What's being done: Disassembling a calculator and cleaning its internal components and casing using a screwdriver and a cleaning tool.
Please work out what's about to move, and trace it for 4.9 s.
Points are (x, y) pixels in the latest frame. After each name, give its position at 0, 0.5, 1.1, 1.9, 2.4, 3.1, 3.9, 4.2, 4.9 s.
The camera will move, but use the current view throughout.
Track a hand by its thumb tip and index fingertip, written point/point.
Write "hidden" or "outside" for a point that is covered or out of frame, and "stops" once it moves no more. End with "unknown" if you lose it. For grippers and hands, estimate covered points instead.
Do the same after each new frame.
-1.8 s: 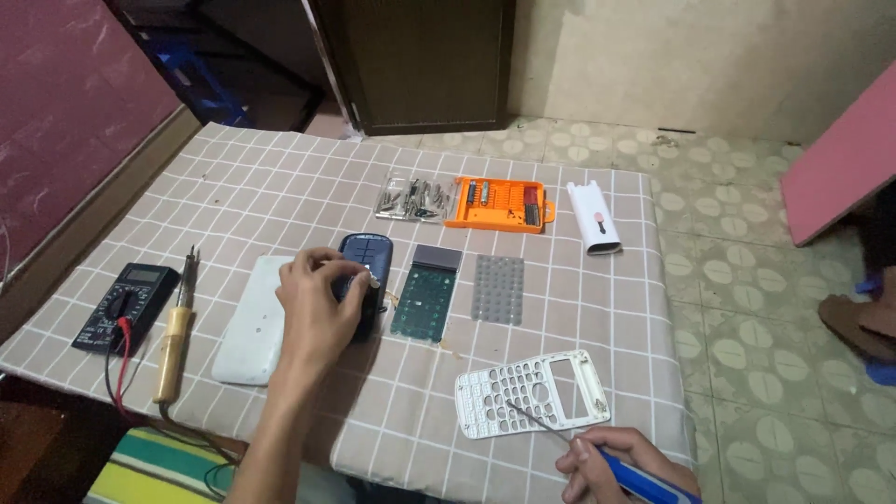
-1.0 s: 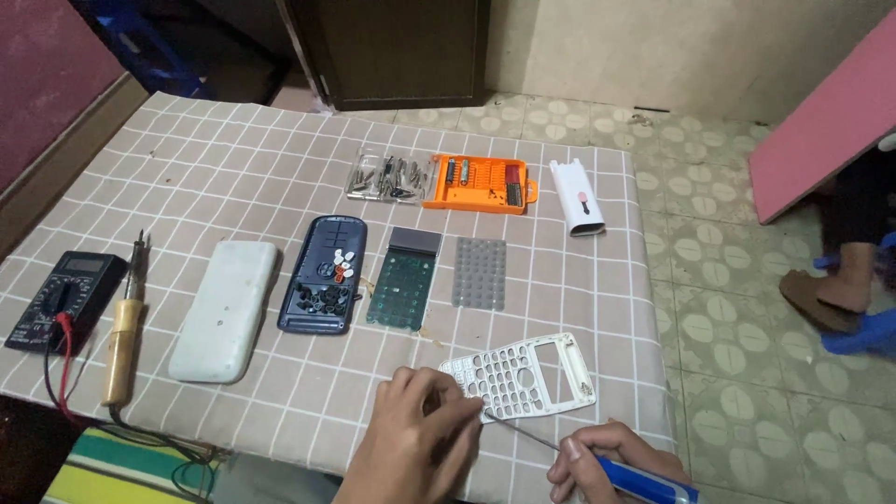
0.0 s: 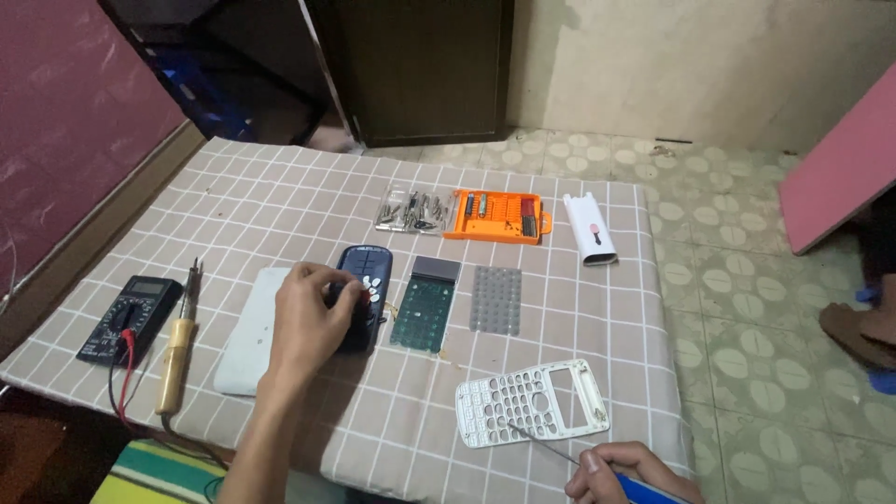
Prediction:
blue-handled screwdriver: (613, 477) (601, 470) (580, 456) (593, 465) (599, 463) (573, 458) (548, 467) (548, 468) (568, 464)
left hand: (358, 286)/(361, 285) (458, 390)/(464, 366) (487, 399)/(487, 391) (473, 401)/(480, 393) (403, 340)/(415, 318) (457, 368)/(466, 355) (478, 388)/(487, 378) (479, 389)/(488, 380) (480, 390)/(478, 386)
right hand: (588, 452)/(582, 460) (571, 444)/(566, 451) (548, 440)/(549, 439) (562, 440)/(561, 440) (575, 435)/(571, 439) (545, 445)/(549, 439) (522, 465)/(525, 448) (521, 472)/(526, 447) (540, 456)/(540, 439)

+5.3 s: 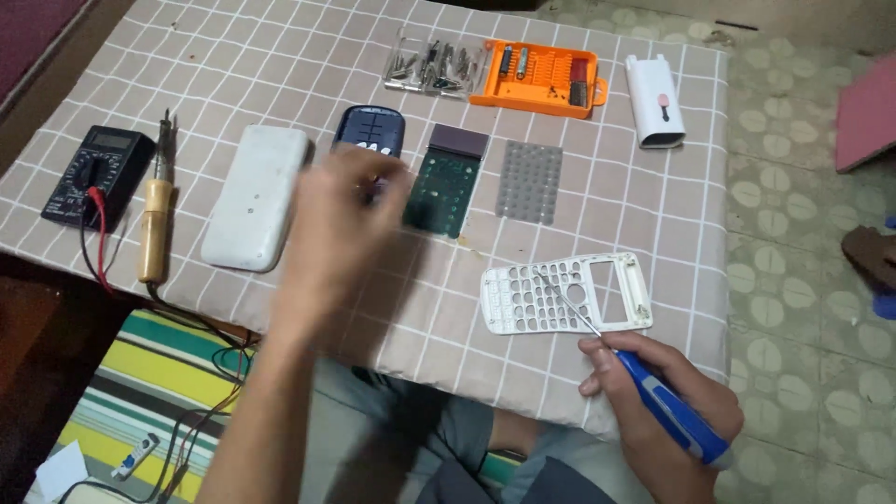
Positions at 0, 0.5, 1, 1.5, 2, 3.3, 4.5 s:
blue-handled screwdriver: (627, 361) (611, 372) (607, 358) (620, 333) (620, 337) (628, 342) (616, 351)
left hand: (412, 189)/(417, 187) (401, 196)/(404, 194) (499, 303)/(507, 279) (498, 301)/(505, 283) (498, 300)/(504, 284) (504, 284)/(499, 279) (517, 305)/(516, 291)
right hand: (599, 340)/(603, 333) (584, 362)/(577, 338) (569, 344)/(582, 332) (592, 304)/(588, 318) (589, 306)/(588, 319) (598, 313)/(592, 324) (601, 321)/(594, 341)

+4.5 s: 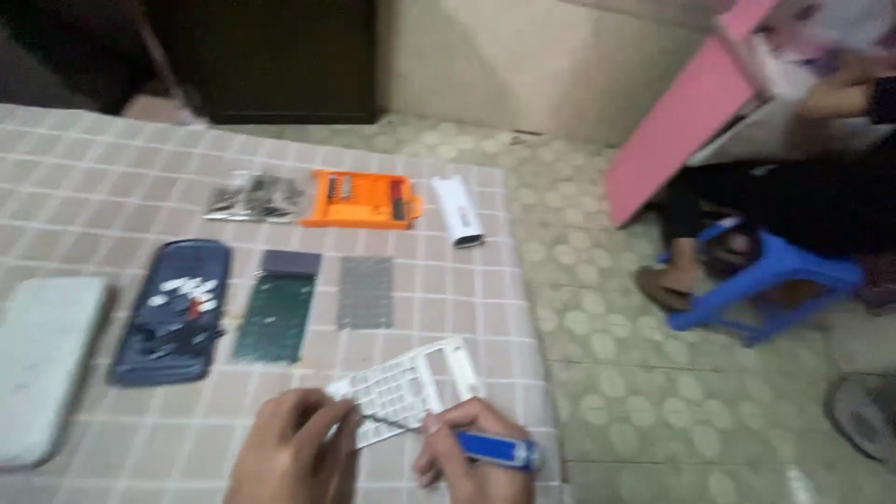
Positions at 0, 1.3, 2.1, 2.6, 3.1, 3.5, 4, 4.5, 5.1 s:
blue-handled screwdriver: (454, 438) (458, 439) (475, 428) (472, 438) (466, 455) (464, 456) (465, 451) (475, 443) (454, 456)
left hand: (359, 418)/(357, 404) (250, 371)/(259, 364) (268, 381)/(272, 391) (166, 322)/(173, 309) (343, 460)/(347, 431) (344, 455)/(348, 433) (336, 457)/(339, 439) (167, 327)/(165, 315) (306, 434)/(316, 411)

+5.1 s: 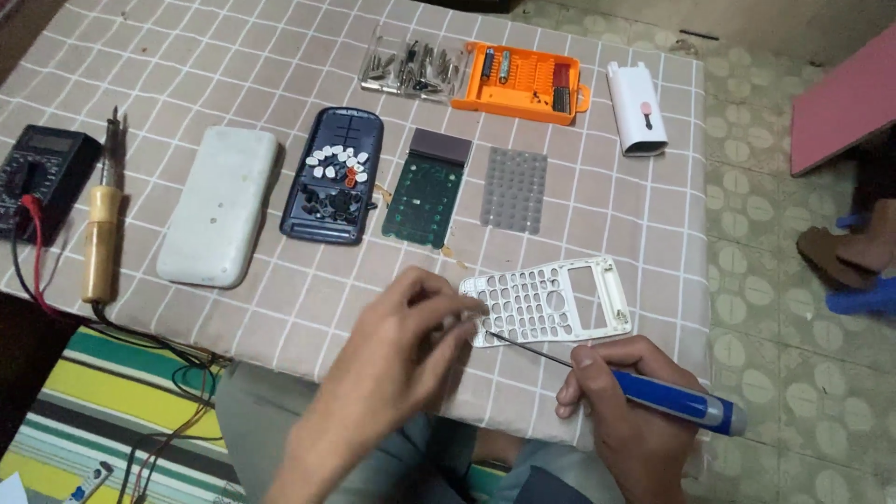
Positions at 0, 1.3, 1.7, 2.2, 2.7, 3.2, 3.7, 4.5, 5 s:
blue-handled screwdriver: (610, 379) (627, 378) (624, 375) (610, 372) (604, 375) (628, 368) (620, 366) (600, 363) (617, 368)
left hand: (462, 318)/(471, 299) (459, 349)/(485, 322) (332, 155)/(330, 146) (435, 274)/(448, 260) (486, 346)/(492, 322) (479, 329)/(476, 320) (355, 132)/(348, 131) (480, 323)/(481, 307) (465, 331)/(471, 317)
right hand: (584, 344)/(577, 364) (596, 343)/(587, 366) (597, 341)/(590, 367) (581, 339)/(572, 360) (573, 343)/(567, 364) (600, 334)/(591, 362) (594, 332)/(583, 359) (566, 331)/(560, 350) (584, 330)/(576, 354)

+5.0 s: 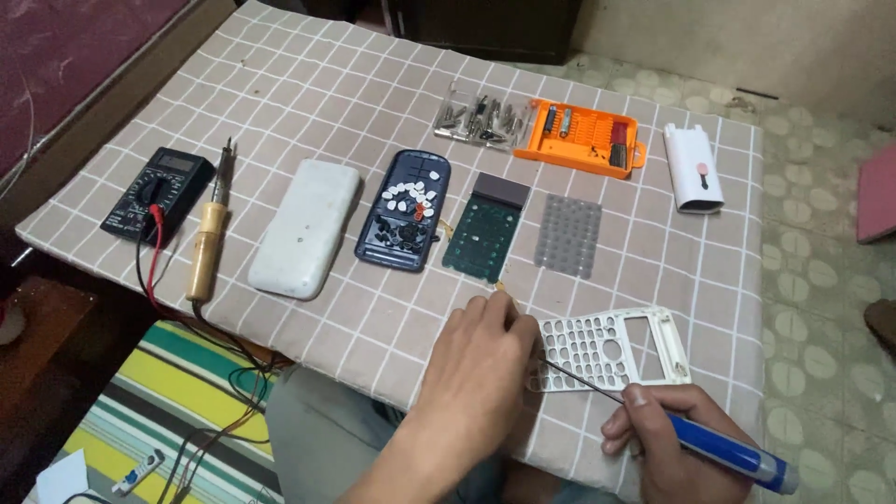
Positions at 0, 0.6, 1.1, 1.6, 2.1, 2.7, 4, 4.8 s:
blue-handled screwdriver: (664, 421) (683, 420) (666, 415) (652, 412) (661, 413) (639, 402) (638, 397) (654, 401)
left hand: (512, 367)/(519, 354) (490, 278)/(496, 272) (451, 197)/(456, 189) (539, 346)/(533, 340) (430, 197)/(440, 189) (535, 330)/(543, 318) (539, 338)/(542, 331) (400, 181)/(415, 179)
right hand: (631, 379)/(622, 402) (658, 378)/(644, 396) (643, 375)/(631, 393) (625, 377)/(615, 386) (636, 374)/(626, 389) (616, 377)/(609, 379) (610, 374)/(599, 379) (632, 373)/(620, 378)

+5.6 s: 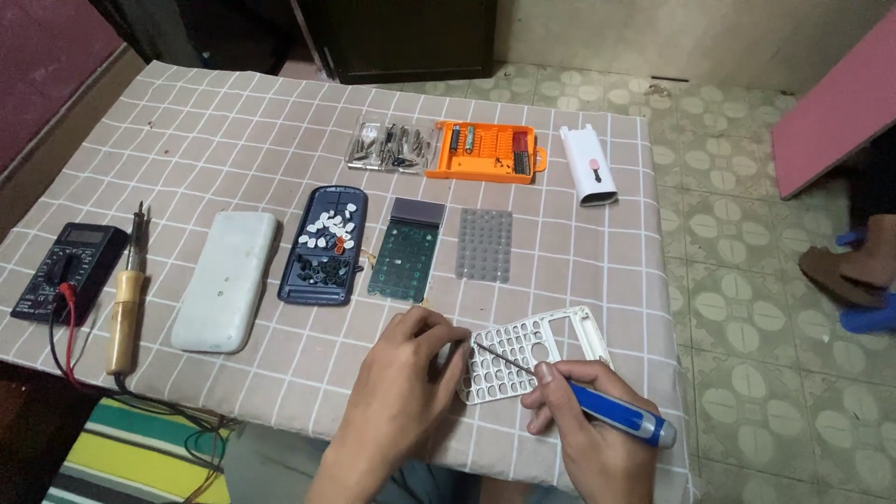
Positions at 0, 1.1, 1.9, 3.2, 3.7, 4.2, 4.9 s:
blue-handled screwdriver: (570, 391) (592, 388) (596, 383) (721, 370) (646, 311) (359, 376) (362, 342)
white calculator front casing: (532, 356) (534, 357) (526, 359) (531, 357) (530, 383) (505, 374) (505, 374)
white cleaning tool: (588, 165) (588, 165) (588, 165) (588, 165) (588, 165) (588, 165) (646, 175)
left hand: (465, 352)/(469, 335) (455, 357)/(464, 340) (334, 210)/(333, 221) (487, 370)/(471, 368) (484, 399)/(480, 369) (376, 380)/(405, 362) (361, 365)/(353, 314)
right hand: (543, 365)/(539, 377) (562, 353)/(555, 365) (569, 350)/(561, 364) (768, 428)/(749, 392) (665, 354)/(677, 305) (478, 341)/(431, 350) (625, 192)/(613, 178)

